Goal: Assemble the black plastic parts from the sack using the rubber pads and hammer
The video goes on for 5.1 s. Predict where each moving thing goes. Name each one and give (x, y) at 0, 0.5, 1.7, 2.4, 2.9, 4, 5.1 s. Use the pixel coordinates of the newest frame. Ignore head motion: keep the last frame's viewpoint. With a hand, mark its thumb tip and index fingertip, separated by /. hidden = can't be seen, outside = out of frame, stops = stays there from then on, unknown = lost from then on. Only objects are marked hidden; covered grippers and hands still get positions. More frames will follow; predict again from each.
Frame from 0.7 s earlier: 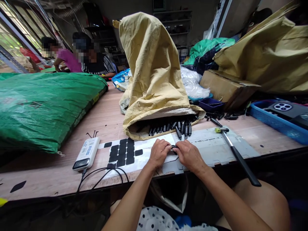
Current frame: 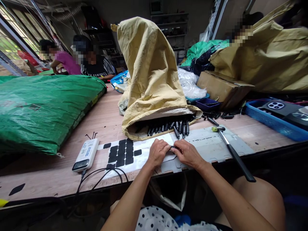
small hammer with yellow-green tip and black handle: (231, 150) (231, 150) (231, 150) (231, 150) (231, 151) (192, 161) (229, 145)
right hand: (172, 148)/(176, 152) (171, 149)/(174, 151) (198, 137)/(196, 137) (199, 137)/(196, 137) (211, 137)/(211, 133) (188, 155)/(176, 144) (219, 136)/(218, 130)

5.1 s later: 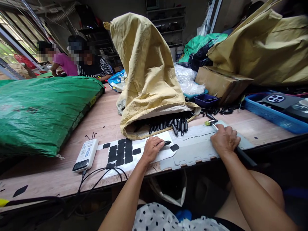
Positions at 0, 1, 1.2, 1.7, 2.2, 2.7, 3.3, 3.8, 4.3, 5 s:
small hammer with yellow-green tip and black handle: (228, 141) (229, 141) (228, 140) (228, 141) (215, 143) (190, 157) (201, 154) (229, 144) stops
black plastic part: hidden hidden hidden (158, 138) (165, 146) stops
left hand: (164, 142)/(166, 145) (176, 170)/(177, 171) (155, 131)/(154, 131) (158, 140)/(158, 137) (167, 149)/(166, 145) (166, 149)/(166, 146) (166, 149)/(166, 146) (165, 146)/(166, 145) (165, 146)/(166, 145) (164, 147)/(166, 147)
right hand: (218, 132)/(217, 126) (218, 131)/(218, 126) (218, 131)/(218, 126) (217, 131)/(218, 126) (206, 133)/(204, 127) (181, 150)/(172, 142) (191, 144)/(184, 136) (218, 132)/(217, 128) (172, 148)/(171, 141) (179, 138)/(179, 134)

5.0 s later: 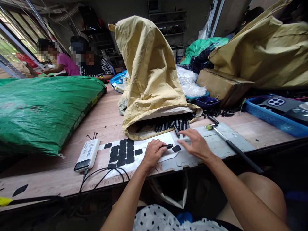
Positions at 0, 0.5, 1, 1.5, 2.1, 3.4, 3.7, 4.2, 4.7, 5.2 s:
small hammer with yellow-green tip and black handle: (231, 144) (231, 144) (231, 144) (231, 144) (232, 146) (212, 153) (235, 145) (229, 142) stops
black plastic part: (167, 147) (184, 186) hidden hidden hidden hidden hidden hidden hidden hidden
black plastic part: (177, 131) (177, 131) (177, 131) (179, 136) (167, 148) stops
left hand: (166, 147)/(167, 148) (182, 187)/(183, 186) (186, 168)/(188, 164) (177, 137)/(179, 136) (168, 151)/(167, 147) (167, 150)/(167, 147) (165, 146)/(167, 147) (164, 144)/(165, 150) (165, 145)/(164, 151) (166, 147)/(166, 147)
right hand: (181, 139)/(181, 135) (201, 132)/(199, 131) (201, 132)/(199, 132) (202, 132)/(199, 132) (220, 134)/(226, 131) (203, 144)/(198, 135) (225, 136)/(222, 130) (199, 136)/(198, 130) (167, 148)/(173, 149) (169, 148)/(172, 148)

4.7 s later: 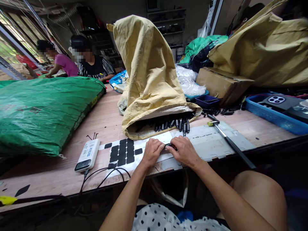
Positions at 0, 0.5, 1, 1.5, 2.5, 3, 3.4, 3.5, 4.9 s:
small hammer with yellow-green tip and black handle: (229, 141) (229, 141) (229, 141) (229, 141) (229, 141) (229, 141) (229, 141) (229, 141) (191, 160)
black plastic part: hidden hidden hidden hidden hidden hidden hidden (150, 130) (166, 145)
left hand: (164, 145)/(164, 150) (166, 147)/(166, 147) (166, 149)/(165, 146) (165, 148)/(165, 145) (180, 191)/(180, 187) (153, 133)/(152, 131) (147, 131)/(144, 127) (151, 133)/(149, 130) (169, 149)/(168, 146)
right hand: (167, 148)/(173, 149) (169, 148)/(172, 148) (168, 146)/(170, 149) (169, 150)/(170, 148) (186, 138)/(187, 141) (186, 138)/(188, 142) (187, 137)/(189, 141) (187, 137)/(189, 141) (184, 153)/(174, 143)

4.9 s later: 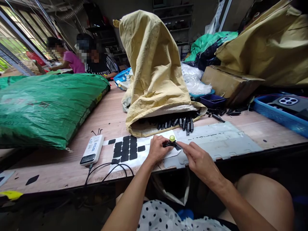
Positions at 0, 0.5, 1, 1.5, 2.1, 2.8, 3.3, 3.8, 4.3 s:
small hammer with yellow-green tip and black handle: (195, 159) (222, 147) (239, 147) stops
black plastic part: (169, 144) (170, 144) (170, 143) (171, 143) (171, 143) (170, 144) (181, 170) hidden hidden
left hand: (172, 147)/(171, 144) (172, 146)/(171, 144) (169, 141)/(171, 143) (169, 141)/(171, 144) (169, 141)/(170, 145) (171, 145)/(171, 143) (178, 171)/(180, 168) (178, 161)/(178, 162) (158, 128)/(157, 129)
right hand: (188, 152)/(177, 142) (211, 139)/(209, 131) (219, 135)/(219, 129) (172, 146)/(173, 143) (172, 144)/(174, 145) (173, 144)/(176, 147) (186, 136)/(180, 136) (185, 136)/(180, 139) (184, 134)/(180, 139)

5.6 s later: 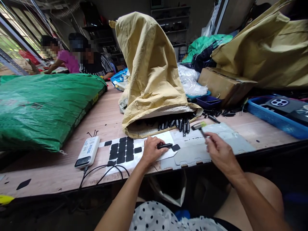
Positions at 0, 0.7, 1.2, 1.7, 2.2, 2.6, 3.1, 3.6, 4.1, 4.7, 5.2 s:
small hammer with yellow-green tip and black handle: (218, 151) (191, 160) (237, 149) (239, 146) stops
black plastic part: (165, 146) (165, 147) (165, 147) (166, 147) (165, 146) (165, 146) (168, 146) (170, 146) (183, 176) hidden hidden
left hand: (168, 149)/(165, 145) (168, 150)/(165, 146) (164, 148)/(164, 145) (168, 149)/(166, 146) (168, 149)/(166, 145) (167, 147)/(165, 146) (167, 147)/(167, 148) (166, 146)/(167, 149) (181, 176)/(182, 173) (171, 143)/(173, 145) (157, 127)/(155, 127)
right hand: (208, 139)/(204, 135) (185, 155)/(175, 144) (224, 137)/(222, 130) (206, 137)/(203, 130) (168, 149)/(170, 147) (168, 149)/(171, 149) (170, 148)/(173, 149) (173, 146)/(178, 148) (185, 141)/(193, 150) (186, 142)/(193, 151) (190, 140)/(195, 148)

